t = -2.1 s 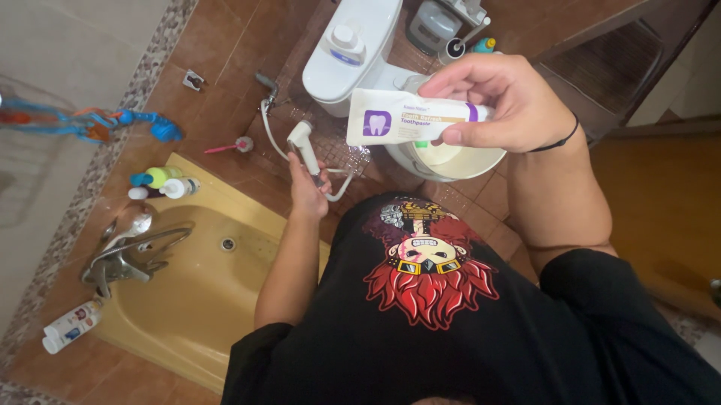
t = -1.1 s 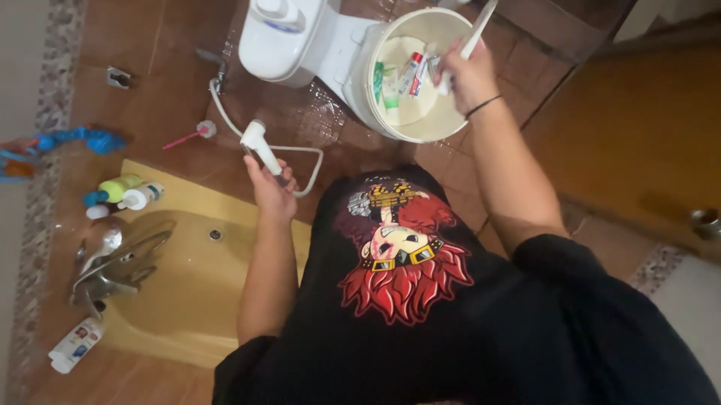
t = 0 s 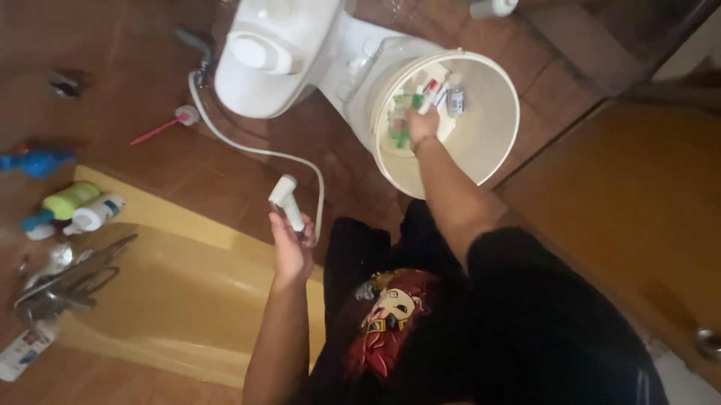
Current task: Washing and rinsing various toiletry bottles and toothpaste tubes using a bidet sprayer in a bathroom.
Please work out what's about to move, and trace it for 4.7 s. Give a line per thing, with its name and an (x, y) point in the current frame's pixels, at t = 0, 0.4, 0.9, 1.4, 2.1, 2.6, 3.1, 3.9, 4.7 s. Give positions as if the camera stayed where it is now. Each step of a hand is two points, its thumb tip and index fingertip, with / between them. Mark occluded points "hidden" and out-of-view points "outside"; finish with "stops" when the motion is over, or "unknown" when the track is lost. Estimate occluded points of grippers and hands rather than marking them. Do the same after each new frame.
white bidet sprayer: (288, 204) (249, 221) (204, 253) (218, 251) (202, 253) (199, 244) stops
white and purple toothpaste tube: (426, 105) (301, 171) (189, 189) (190, 175) (202, 196) (202, 199) (205, 207) (193, 201) (198, 189)
green toothpaste tube: (406, 102) (300, 146) (197, 192) (194, 180) (202, 204) (206, 211) (215, 225) (206, 230) (235, 219)
left hand: (267, 215)/(302, 221) (235, 235)/(270, 237) (197, 269)/(233, 263) (210, 269)/(247, 259) (195, 271)/(234, 259) (192, 262)/(231, 251) stops
right hand: (407, 108)/(416, 100) (286, 165)/(289, 148) (182, 209)/(178, 189) (191, 201)/(183, 179) (197, 216)/(197, 202) (199, 219)/(189, 201) (192, 222)/(191, 211) (173, 213)/(178, 202) (196, 195)/(188, 183)

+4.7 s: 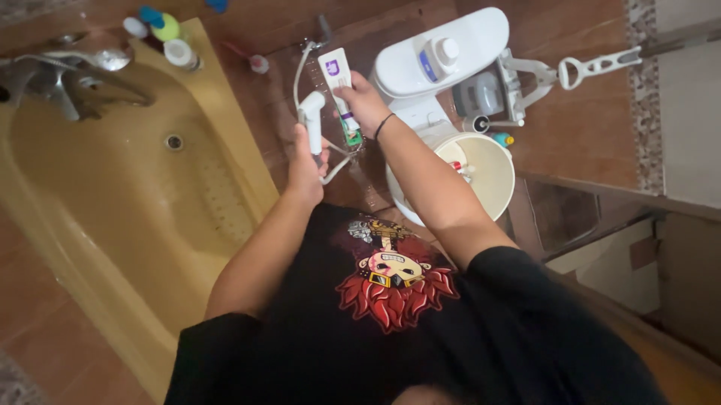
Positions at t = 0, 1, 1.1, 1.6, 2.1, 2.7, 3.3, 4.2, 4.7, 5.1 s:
white bidet sprayer: (313, 120) (310, 114) (309, 114) (313, 118) (322, 129) (400, 183) (410, 185) (345, 139) (330, 132) (328, 127)
white and purple toothpaste tube: (340, 87) (486, 8) (488, 8) (495, 13) hidden hidden hidden (472, 59) stops
green toothpaste tube: (349, 126) outside outside (450, 77) stops
white and green face wash tube: hidden hidden hidden hidden (444, 172) (444, 172) (448, 175) (376, 66) (359, 62) (339, 71)
left hand: (298, 127)/(324, 145) (292, 120)/(319, 137) (292, 121)/(319, 137) (295, 123)/(321, 138) (306, 135)/(330, 151) (392, 185)/(389, 194) (405, 194)/(402, 201) (334, 147)/(349, 157) (320, 141)/(337, 151) (318, 138)/(337, 147)
right hand: (337, 89)/(335, 78) (472, 28)/(481, 20) (477, 25)/(487, 18) (482, 24)/(495, 16) unknown

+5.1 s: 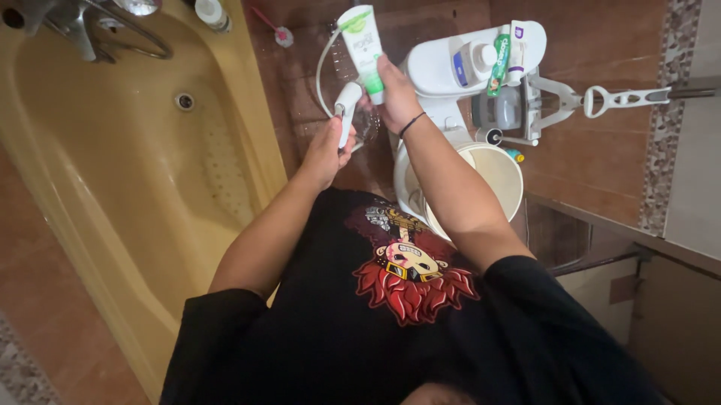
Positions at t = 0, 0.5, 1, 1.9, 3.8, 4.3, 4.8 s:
white and green face wash tube: (364, 52) (361, 63) (364, 75) (366, 85) hidden hidden hidden
left hand: (334, 120)/(352, 133) (327, 111)/(349, 125) (324, 106)/(348, 122) (327, 106)/(348, 121) (331, 110)/(351, 123) (331, 113)/(351, 127) (332, 117)/(353, 130)
right hand: (383, 59)/(366, 68) (366, 80)/(362, 70) (357, 71)/(351, 71) (354, 63)/(348, 60) unknown

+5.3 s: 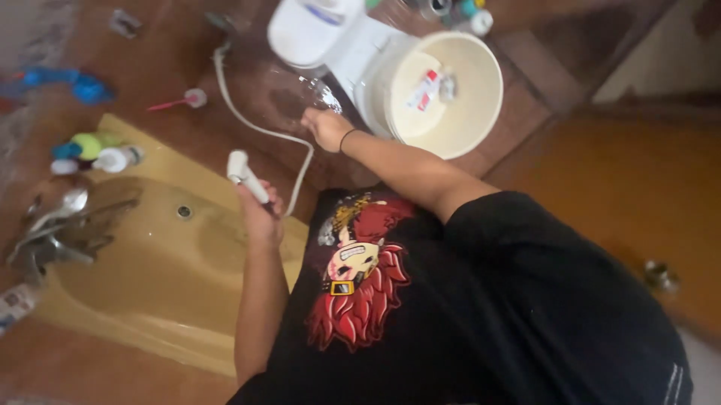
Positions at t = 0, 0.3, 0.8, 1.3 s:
white bidet sprayer: (247, 177) (271, 172) (296, 161) (319, 156)
left hand: (236, 186)/(263, 185) (259, 178)/(284, 183) (283, 165)/(307, 175) (312, 163)/(328, 170)
right hand: (311, 121)/(311, 121) (401, 113)/(405, 118) (447, 108)/(463, 99) (435, 89)/(444, 88)

